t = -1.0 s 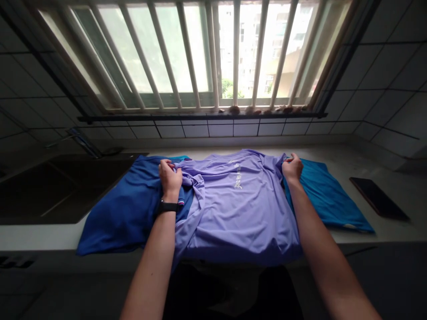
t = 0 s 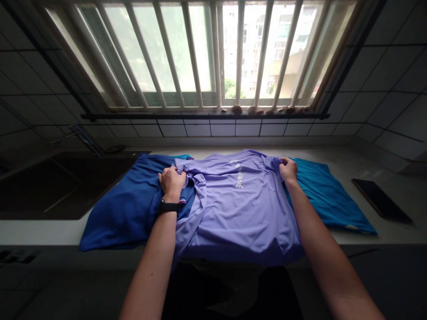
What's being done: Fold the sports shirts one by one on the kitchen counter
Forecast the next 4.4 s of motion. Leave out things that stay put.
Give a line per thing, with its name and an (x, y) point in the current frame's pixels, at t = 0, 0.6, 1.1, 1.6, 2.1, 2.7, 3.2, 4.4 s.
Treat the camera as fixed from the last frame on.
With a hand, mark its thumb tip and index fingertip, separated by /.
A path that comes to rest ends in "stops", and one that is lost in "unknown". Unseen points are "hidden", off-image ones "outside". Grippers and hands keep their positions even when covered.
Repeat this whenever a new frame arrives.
left hand: (183, 173)/(180, 170) (184, 166)/(169, 157) (179, 165)/(174, 159) (182, 164)/(176, 159) (181, 171)/(173, 165) (210, 175)/(210, 167) (208, 181)/(209, 183) (209, 183)/(210, 176)
right hand: (278, 162)/(277, 161) (279, 159)/(285, 157) (261, 170)/(255, 165) (253, 177)/(246, 163) (253, 181)/(244, 178) (256, 175)/(248, 173) (255, 175)/(248, 174) (250, 179)/(248, 177)

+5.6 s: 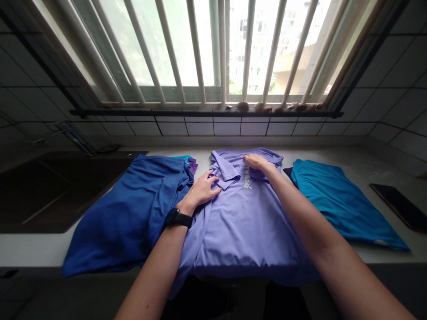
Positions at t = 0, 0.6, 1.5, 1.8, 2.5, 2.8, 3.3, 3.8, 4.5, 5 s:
lavender sports shirt: (246, 213) (247, 212) (250, 216) (252, 218) (250, 214) (247, 210) (252, 226) (253, 242) (255, 244) (253, 236)
left hand: (220, 189)/(220, 180) (220, 185)/(218, 175) (213, 175)/(215, 174) (238, 165)/(241, 162) (231, 163)/(233, 163) (218, 152)/(222, 155) (195, 182)/(204, 188) (181, 282)/(199, 286) (203, 254)/(193, 234) (202, 243)/(205, 224)
right hand: (243, 158)/(241, 160) (258, 154)/(259, 153) (269, 181)/(268, 184) (265, 179)/(273, 188) (273, 172)/(271, 176) (277, 166)/(275, 173) (302, 184)/(289, 181) (324, 290)/(306, 284) (329, 256)/(317, 239) (218, 199)/(216, 191)

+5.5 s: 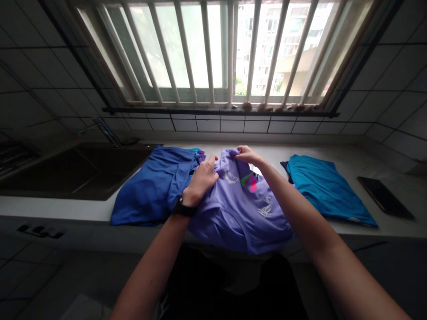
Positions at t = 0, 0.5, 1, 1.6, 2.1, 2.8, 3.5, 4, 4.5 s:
lavender sports shirt: (240, 203) (238, 178) (240, 177) (234, 179) (234, 178) (232, 182) (241, 177) (233, 177) (234, 176)
left hand: (214, 173)/(218, 162) (220, 193)/(221, 190) (212, 180)/(216, 179) (190, 187)/(197, 183) (214, 195)/(222, 194) (212, 228)/(222, 206) (206, 167)/(203, 162) (218, 182)/(220, 176) (238, 187)/(238, 176)
right hand: (234, 157)/(234, 155) (259, 177)/(256, 173) (239, 191)/(235, 191) (256, 198)/(237, 190) (276, 191)/(272, 193) (266, 228)/(256, 205) (278, 164)/(277, 154) (247, 181)/(245, 171) (247, 177)/(252, 167)

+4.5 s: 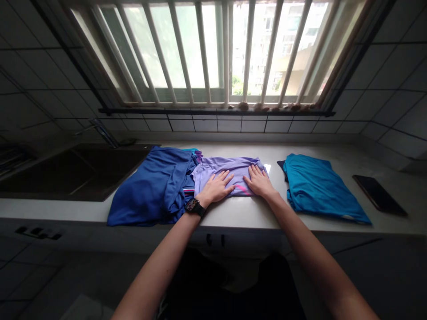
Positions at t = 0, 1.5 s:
lavender sports shirt: (231, 176) (238, 185)
right hand: (244, 176)/(249, 167) (261, 168)/(262, 170)

